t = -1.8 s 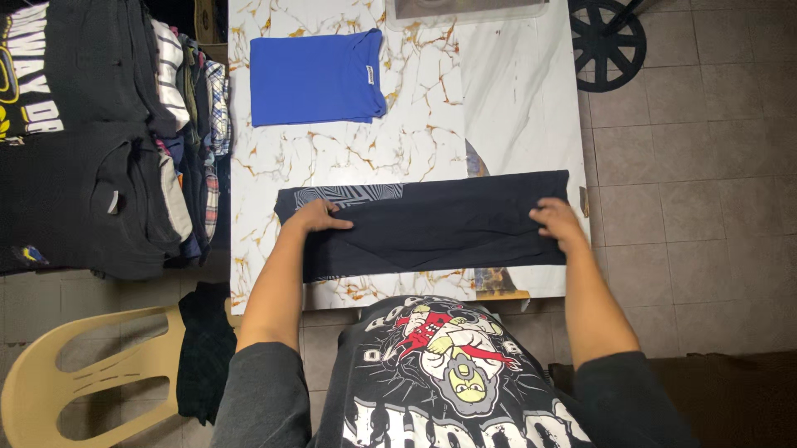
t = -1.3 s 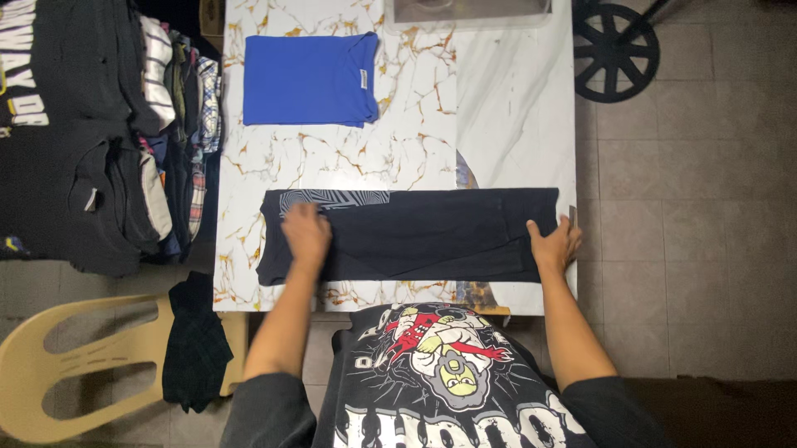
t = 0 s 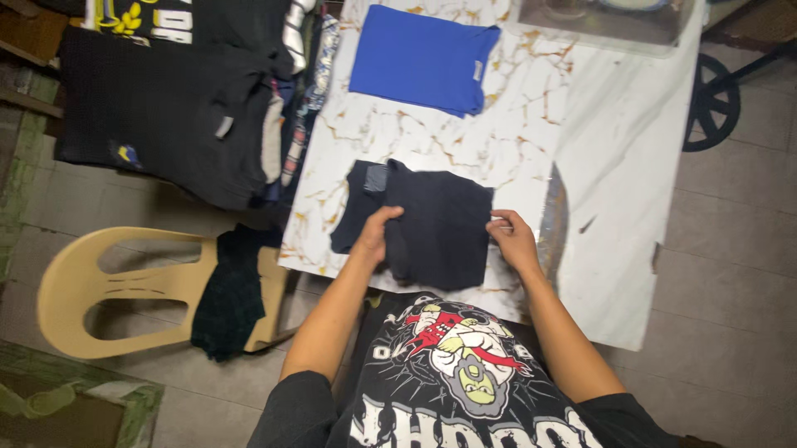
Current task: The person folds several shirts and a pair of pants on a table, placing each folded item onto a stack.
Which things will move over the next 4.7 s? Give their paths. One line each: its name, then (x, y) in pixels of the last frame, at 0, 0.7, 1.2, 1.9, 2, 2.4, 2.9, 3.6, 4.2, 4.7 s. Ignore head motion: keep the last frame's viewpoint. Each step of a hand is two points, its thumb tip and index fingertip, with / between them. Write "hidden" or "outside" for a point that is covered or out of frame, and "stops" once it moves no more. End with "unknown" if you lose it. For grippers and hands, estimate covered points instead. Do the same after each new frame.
black T-shirt with geometric print: (421, 227) (412, 220) (384, 197) (438, 121) (441, 104) (431, 27) (435, 36) stops
left hand: (398, 208)/(410, 209) (364, 210)/(365, 193) (448, 230)/(430, 203) (384, 105)/(397, 99) (375, 93)/(388, 92) (364, 44)/(376, 49) (362, 119)/(351, 102) (348, 319)/(339, 305) (281, 335)/(278, 330) (275, 298)/(272, 288)
right hand: (487, 226)/(489, 213) (473, 243)/(494, 239) (438, 244)/(446, 215) (508, 180)/(496, 167) (511, 159)/(507, 140) (484, 67)/(491, 52) (480, 120)/(492, 108) (381, 263)/(365, 261) (328, 320)/(323, 314) (337, 342)/(325, 338)

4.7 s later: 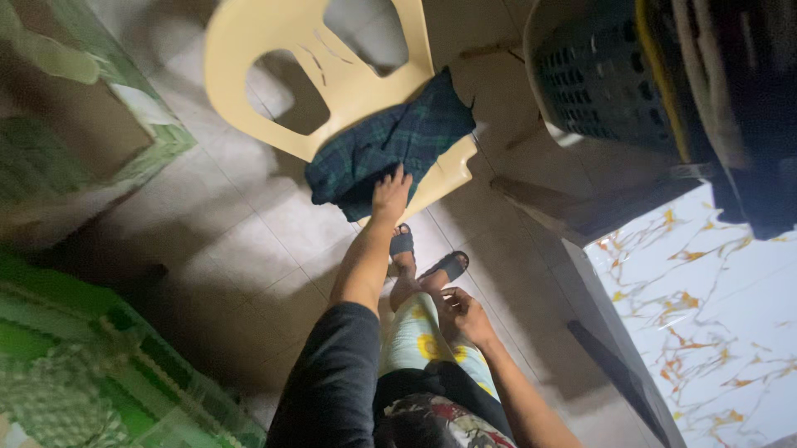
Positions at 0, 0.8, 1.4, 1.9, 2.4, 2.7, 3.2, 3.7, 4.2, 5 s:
green and navy plaid shirt: (389, 147) (411, 160) (614, 376) outside outside outside outside outside outside outside
left hand: (401, 190)/(406, 176) (420, 197)/(421, 183) outside outside/(710, 418) outside outside outside outside outside outside
right hand: (454, 316)/(441, 297) (459, 319)/(453, 307) (518, 321)/(513, 302) outside/(640, 433) outside outside outside outside outside outside

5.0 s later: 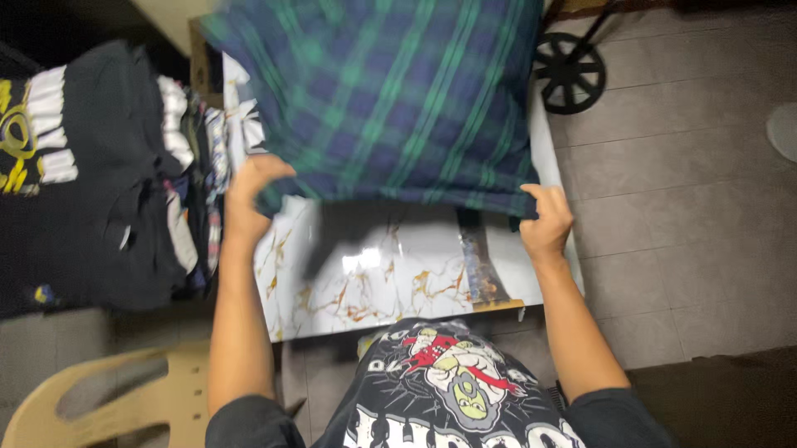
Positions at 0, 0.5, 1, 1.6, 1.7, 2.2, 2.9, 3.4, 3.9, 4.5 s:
green and navy plaid shirt: (392, 100) (408, 163) (412, 168) (414, 167) (416, 171) (406, 211) (402, 208) (407, 199) (410, 206) (402, 153)
left hand: (282, 192)/(289, 172) (288, 286)/(304, 269) (284, 279)/(286, 268) (320, 229)/(312, 219) (319, 235)/(312, 228) (320, 365)/(310, 337) (256, 200)/(252, 195) (302, 273)/(290, 266) (306, 297)/(294, 283) (219, 144)/(207, 140)
right hand: (532, 199)/(529, 189) (509, 244)/(495, 228) (514, 260)/(498, 245) (502, 261)/(500, 244) (502, 263)/(501, 247) (530, 267)/(520, 249) (530, 256)/(524, 242) (535, 239)/(543, 236) (543, 240)/(549, 244) (592, 98)/(594, 114)

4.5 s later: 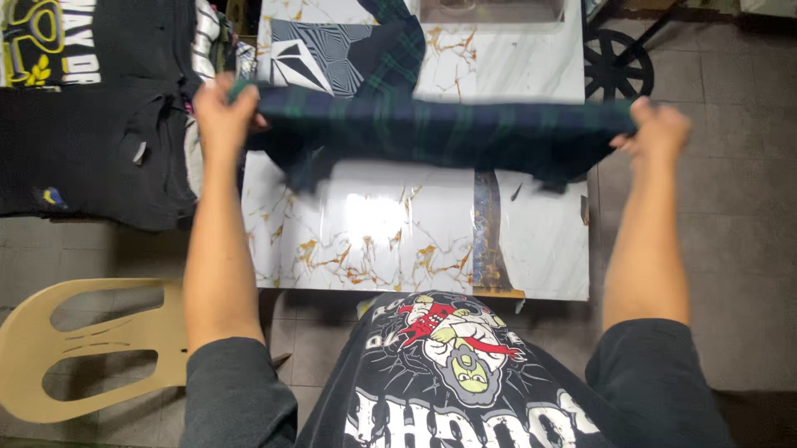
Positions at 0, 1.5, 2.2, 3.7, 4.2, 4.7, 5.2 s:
green and navy plaid shirt: (436, 128) (432, 197) (410, 175) (424, 213) (424, 223) (430, 208) (429, 226)
left hand: (255, 92)/(243, 86) (304, 143)/(282, 144) (428, 207)/(417, 181) (328, 202)/(316, 202) (338, 158)/(331, 160) (323, 141)/(322, 139) (321, 215)/(323, 214)
right hand: (640, 98)/(639, 116) (476, 252)/(481, 236) (425, 192)/(427, 180) (554, 187)/(559, 176) (528, 163)/(530, 159) (548, 147)/(549, 146) (552, 230)/(547, 219)

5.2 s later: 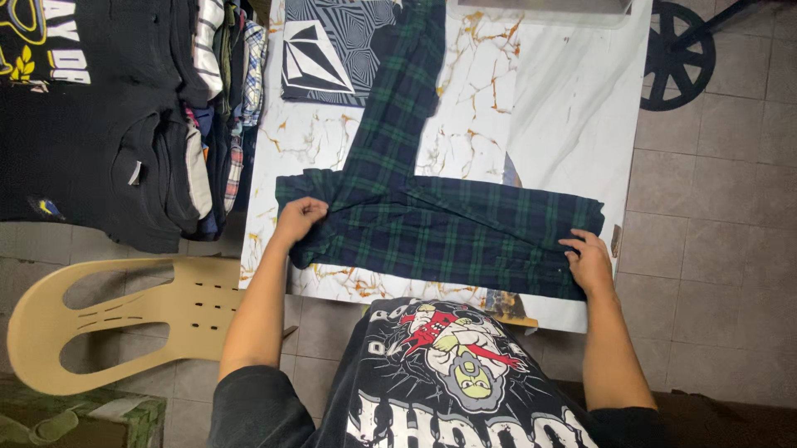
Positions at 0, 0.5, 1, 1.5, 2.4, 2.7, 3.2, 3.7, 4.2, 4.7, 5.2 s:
green and navy plaid shirt: (436, 231) (438, 236) (438, 234) (438, 231) (452, 241) (460, 234) (448, 231) (440, 237) (427, 232) (379, 237) (382, 229)
left hand: (324, 208)/(326, 205) (384, 111)/(377, 94) (452, 101)/(444, 99) (447, 283)/(444, 280) (396, 302)/(403, 293) (413, 238)/(414, 232) (380, 220)/(377, 215) (428, 258)/(433, 234) (465, 254)/(461, 226) (386, 220)/(393, 200) (333, 232)/(332, 215)
right hand: (566, 252)/(563, 239) (534, 227)/(530, 216) (486, 206)/(486, 198) (523, 229)/(491, 219) (485, 297)/(479, 297) (555, 252)/(567, 221) (566, 234)/(564, 241) (546, 247)/(594, 248) (545, 240)/(548, 220) (393, 236)/(407, 205) (411, 238)/(423, 220)

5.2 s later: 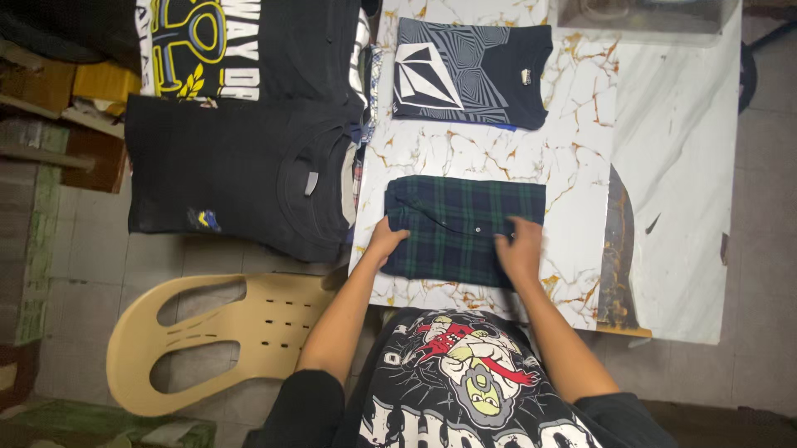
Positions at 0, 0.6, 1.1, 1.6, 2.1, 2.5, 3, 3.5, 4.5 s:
green and navy plaid shirt: (463, 230) (437, 224) (509, 185) (473, 79) (469, 102) (490, 185) (502, 222) (453, 148) (298, 128)
left hand: (408, 234)/(404, 218) (490, 237)/(467, 213) (497, 160)/(503, 136) (403, 81)/(398, 73) (420, 116)/(404, 126) (436, 207)/(426, 191) (448, 251)/(452, 236) (342, 214)/(345, 165) (196, 149)/(185, 114)
right hand: (499, 237)/(511, 219) (477, 257)/(482, 217) (526, 192)/(506, 191) (528, 74)/(527, 66) (505, 108)/(512, 112) (528, 198)/(529, 192) (550, 224)/(542, 214) (557, 159)/(540, 122) (372, 141)/(417, 87)

